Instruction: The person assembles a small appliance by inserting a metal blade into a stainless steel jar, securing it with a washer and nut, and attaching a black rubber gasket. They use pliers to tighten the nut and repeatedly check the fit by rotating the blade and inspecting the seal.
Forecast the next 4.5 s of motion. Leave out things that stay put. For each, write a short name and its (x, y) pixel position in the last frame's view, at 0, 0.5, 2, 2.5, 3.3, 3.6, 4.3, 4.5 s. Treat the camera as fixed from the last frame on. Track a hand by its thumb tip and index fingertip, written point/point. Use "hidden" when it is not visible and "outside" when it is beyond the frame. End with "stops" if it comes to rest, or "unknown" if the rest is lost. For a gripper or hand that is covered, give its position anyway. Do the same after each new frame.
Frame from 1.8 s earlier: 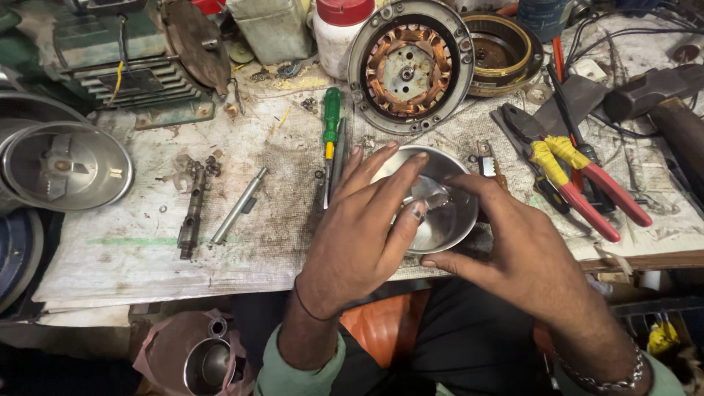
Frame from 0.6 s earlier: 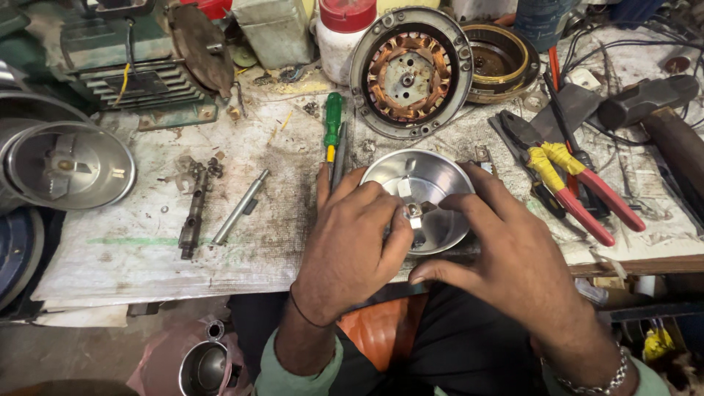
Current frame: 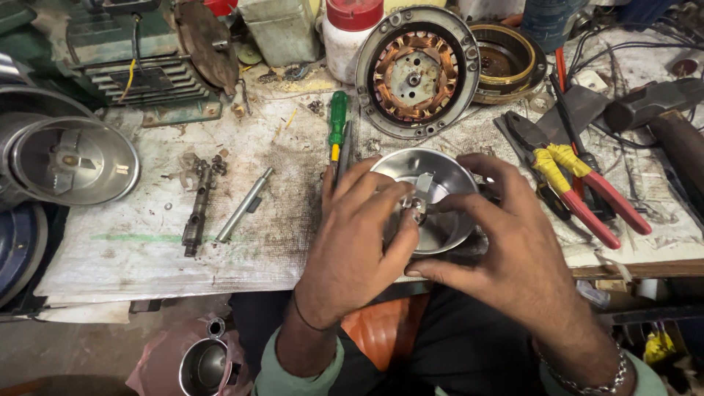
metal blade with shaft: (418, 202) (408, 203) (388, 180) (353, 191) (357, 194) (354, 213) (353, 213) (334, 236)
pliers with red and yellow handles: (557, 164) (557, 164) (562, 158) (571, 181) (457, 223) (453, 246) (450, 259) (436, 274)
left hand: (411, 221)/(410, 187) (389, 195)/(400, 180) (385, 193)/(384, 173) (339, 167)/(345, 160) (335, 176)/(339, 171) (330, 175)/(335, 209) (327, 203)/(342, 209) (273, 248)/(328, 226)
right hand: (420, 276)/(450, 203) (443, 274)/(449, 195) (561, 190)/(586, 171) (533, 245)/(538, 212) (491, 270)/(507, 223) (495, 300)/(487, 211) (486, 307)/(482, 234) (472, 310)/(464, 245)

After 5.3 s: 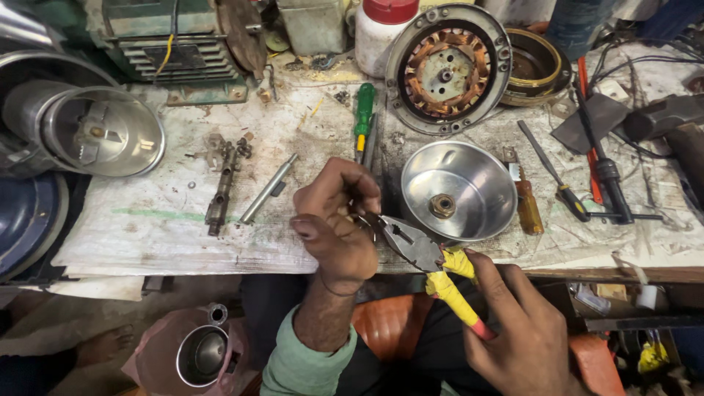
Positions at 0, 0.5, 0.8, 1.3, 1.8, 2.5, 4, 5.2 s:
stainless steel mixer jar: (458, 191) (458, 191) (458, 191) (458, 191) (458, 191) (458, 191) (471, 184) (488, 169)
metal blade with shaft: (364, 221) (364, 223) (364, 222) (332, 220) (382, 258) (425, 230) (354, 198) (370, 205)
pliers with red and yellow handles: (444, 272) (443, 271) (445, 272) (459, 262) (444, 235) (498, 192) (498, 186) (462, 258)
left hand: (293, 226)/(370, 190) (307, 211)/(360, 190) (306, 207)/(352, 198) (235, 166)/(298, 192) (297, 189)/(351, 219) (439, 240)/(408, 226) (257, 167)/(338, 176) (316, 185)/(352, 188)
right hand: (473, 323)/(477, 249) (478, 331)/(475, 254) (474, 327)/(478, 249) (492, 318)/(484, 273) (426, 274)/(445, 235) (462, 252)/(496, 208) (488, 234)/(507, 203) (475, 309)/(478, 268)

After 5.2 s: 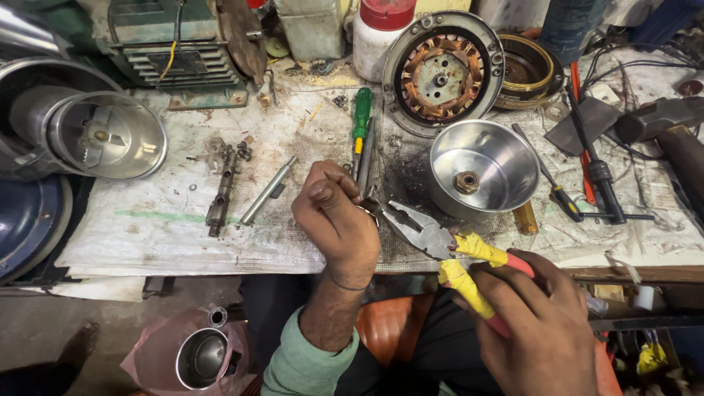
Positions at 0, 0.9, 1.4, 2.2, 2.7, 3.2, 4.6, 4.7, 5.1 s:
metal blade with shaft: (367, 206) (367, 215) (371, 222) (369, 218) (373, 223) (386, 235) (457, 215) (465, 208) (472, 189)
pliers with red and yellow handles: (459, 259) (436, 264) (440, 271) (458, 271) (605, 167) (592, 166) stops
left hand: (315, 187)/(350, 190) (283, 202)/(348, 197) (343, 207)/(353, 212) (340, 187)/(353, 199) (348, 162)/(359, 182) (360, 165)/(375, 197) (457, 209)/(472, 191) (457, 205)/(465, 183) (451, 198)/(459, 164)
right hand: (472, 309)/(475, 269) (460, 308)/(460, 280) (460, 317)/(467, 247) (464, 318)/(482, 295) (595, 193)/(616, 173) (427, 268)/(431, 244) (483, 208)/(489, 196) (489, 204)/(492, 189) (489, 210)/(485, 181)

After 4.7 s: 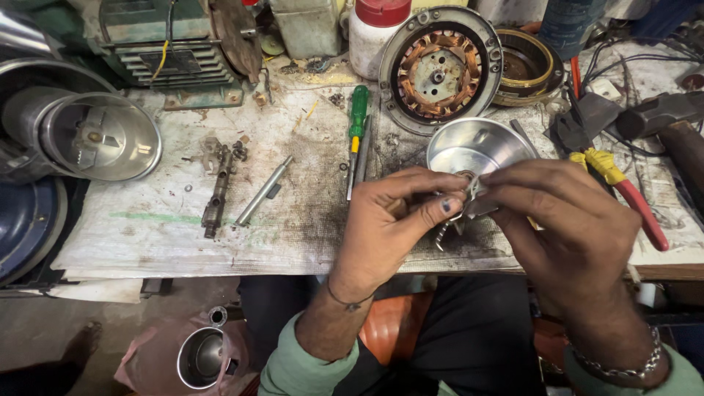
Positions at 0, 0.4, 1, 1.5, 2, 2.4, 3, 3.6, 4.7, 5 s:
stainless steel mixer jar: (481, 163) (481, 163) (481, 163) (481, 163) (481, 163) (481, 163) (481, 163) (481, 163) (477, 182) (464, 182)
metal blade with shaft: (463, 207) (470, 187) (542, 152) (589, 140) (552, 163) (516, 182) (491, 205) (486, 208) (489, 187) (492, 191)
small metal washer: (343, 166) (343, 166) hidden hidden hidden hidden (455, 200) hidden hidden hidden
left hand: (455, 205)/(463, 182) (448, 198)/(456, 163) (357, 174)/(363, 130) (325, 183)/(337, 157) (330, 183)/(339, 174) (374, 170)/(368, 163) (456, 217)/(448, 195) (472, 237)/(477, 197) (465, 237)/(442, 219) (463, 240)/(434, 215)
right hand: (487, 203)/(490, 188) (487, 209)/(484, 179) (545, 163)/(552, 139) (597, 156)/(612, 131) (555, 176)/(565, 148) (522, 195)/(528, 172) (502, 212)/(508, 189) (494, 216)/(494, 191) (508, 199)/(511, 176) (507, 200)/(514, 178)

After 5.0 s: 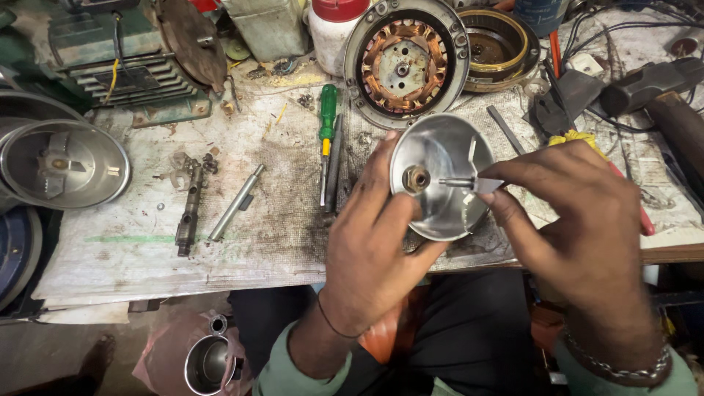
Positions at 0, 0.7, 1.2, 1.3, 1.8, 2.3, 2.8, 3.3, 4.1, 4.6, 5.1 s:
stainless steel mixer jar: (441, 177) (421, 174) (421, 174) (421, 174) (421, 174) (421, 174) (445, 181) (458, 195) (467, 207) (469, 218) (467, 212)
metal blade with shaft: (471, 185) (455, 213) (439, 219) (444, 214) (479, 166) (473, 166) (464, 191) (453, 197) (439, 207) stops
left hand: (447, 236)/(412, 214) (443, 238)/(442, 207) (430, 232)/(424, 215) (424, 229)/(419, 208) (322, 196)/(313, 163) (426, 249)/(357, 126) (469, 226)/(396, 145) (467, 233)/(416, 154) (483, 262)/(406, 153) (483, 281)/(397, 158) (481, 284)/(378, 153)
right hand: (487, 192)/(493, 169) (482, 221)/(475, 190) (467, 224)/(459, 195) (473, 219)/(466, 191) (495, 176)/(501, 153) (488, 177)/(496, 154) (484, 205)/(488, 181) (471, 214)/(475, 185) (450, 219)/(460, 194) (448, 335)/(453, 184) (436, 313)/(465, 190)

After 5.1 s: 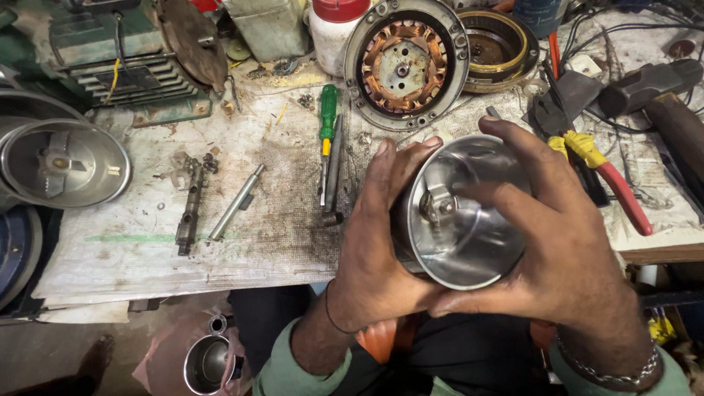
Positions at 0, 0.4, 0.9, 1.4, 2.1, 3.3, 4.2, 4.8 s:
stainless steel mixer jar: (466, 212) (464, 209) (462, 208) (455, 205) (441, 200) (479, 237) (477, 234) (483, 236)
metal blade with shaft: (438, 206) (442, 206) (437, 207) (433, 205) (427, 205) (454, 232) (452, 236) hidden
left hand: (481, 284)/(379, 153) (481, 283)/(378, 149) (480, 283)/(377, 148) (477, 278)/(366, 137) (465, 274)/(346, 138) (490, 306)/(437, 177) (483, 298)/(446, 173) (492, 295)/(458, 198)
right hand: (435, 312)/(465, 190) (436, 310)/(462, 174) (431, 308)/(456, 179) (460, 333)/(473, 161) (448, 259)/(478, 131) (478, 262)/(471, 225) (471, 257)/(466, 222) (467, 264)/(468, 216)

